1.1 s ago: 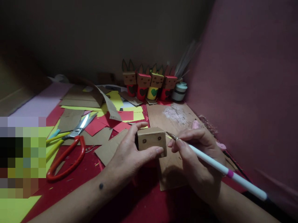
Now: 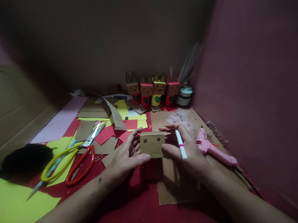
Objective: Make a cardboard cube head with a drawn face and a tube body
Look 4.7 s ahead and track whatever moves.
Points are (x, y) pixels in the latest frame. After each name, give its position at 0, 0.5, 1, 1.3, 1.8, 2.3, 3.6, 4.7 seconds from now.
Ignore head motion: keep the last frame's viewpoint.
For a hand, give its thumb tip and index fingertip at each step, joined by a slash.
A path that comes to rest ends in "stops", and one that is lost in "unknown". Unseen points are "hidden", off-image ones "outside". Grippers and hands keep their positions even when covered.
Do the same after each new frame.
white pen with magenta band: (180, 144) (184, 148) (184, 151) (183, 151) (184, 150) (182, 152) (179, 155) (182, 150)
left hand: (153, 154)/(144, 129) (155, 161)/(150, 134) (156, 161)/(151, 134) (154, 159)/(150, 133) (153, 158)/(149, 132) (150, 155)/(149, 133) (150, 154)/(153, 138) (149, 149)/(154, 139)
right hand: (161, 148)/(166, 131) (166, 147)/(167, 134) (166, 153)/(166, 134) (164, 158)/(164, 133) (164, 157)/(166, 132) (162, 158)/(164, 133) (161, 163)/(163, 136) (163, 156)/(165, 135)

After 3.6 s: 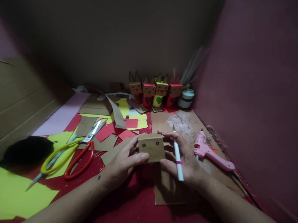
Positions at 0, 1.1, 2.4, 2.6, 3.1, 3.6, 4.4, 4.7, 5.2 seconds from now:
white pen with magenta band: (178, 157) (181, 153) (179, 153) (178, 154) (209, 160) (193, 186) (186, 191) (185, 189) (183, 189)
left hand: (149, 153)/(152, 138) (148, 148)/(154, 140) (146, 150)/(152, 142) (147, 150)/(152, 139) (148, 154)/(146, 132) (153, 159)/(148, 134) (152, 156)/(147, 134) (154, 158)/(147, 135) (154, 160)/(147, 135)
right hand: (159, 163)/(163, 137) (161, 157)/(165, 136) (162, 157)/(163, 134) (162, 155)/(163, 134) (185, 137)/(177, 137) (164, 165)/(163, 163) (161, 168)/(162, 170) (162, 167)/(162, 169) (159, 165)/(161, 169)

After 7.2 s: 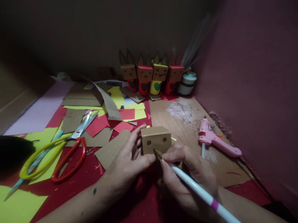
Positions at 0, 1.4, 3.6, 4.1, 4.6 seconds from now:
white pen with magenta band: (197, 188) (208, 185) hidden (204, 191) (205, 191)
right hand: (164, 160)/(166, 167) (173, 156)/(174, 160) unknown

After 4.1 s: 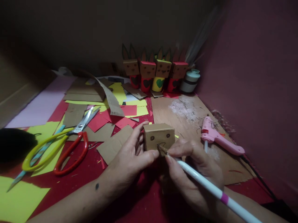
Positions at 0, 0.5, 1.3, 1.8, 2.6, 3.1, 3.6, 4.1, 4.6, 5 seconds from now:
white pen with magenta band: (210, 186) (210, 186) (217, 186) (221, 184) (223, 189) (221, 187) (217, 186) (213, 184) (218, 182) (220, 184)
right hand: (169, 156)/(171, 160) (170, 157)/(172, 162) (174, 155)/(177, 161) (175, 156)/(180, 162) (175, 157)/(179, 164) (173, 158)/(178, 163) (172, 157)/(176, 160) (171, 156)/(175, 158) (174, 153)/(178, 157) (175, 153)/(179, 157)

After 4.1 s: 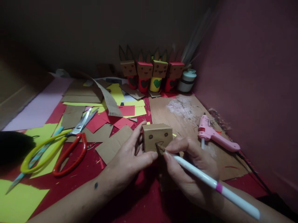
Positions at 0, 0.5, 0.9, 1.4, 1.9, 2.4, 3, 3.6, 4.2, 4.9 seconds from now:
white pen with magenta band: (207, 179) (212, 177) (214, 178) (212, 179) (215, 178) (216, 180) (210, 183) (212, 182) (217, 180) (215, 183)
left hand: (161, 154)/(148, 120) (162, 150)/(150, 120) (161, 151)/(151, 121) (161, 151)/(150, 121) (162, 151)/(154, 124) (163, 151)/(154, 124) (161, 153)/(149, 122) stops
right hand: (168, 153)/(171, 156) (171, 151)/(174, 154) (171, 151)/(176, 155) (171, 152)/(174, 156) (172, 151)/(177, 154) (172, 153)/(177, 156) (170, 154)/(171, 159) (170, 152)/(173, 156) (175, 151)/(178, 155) (171, 155)/(174, 159)

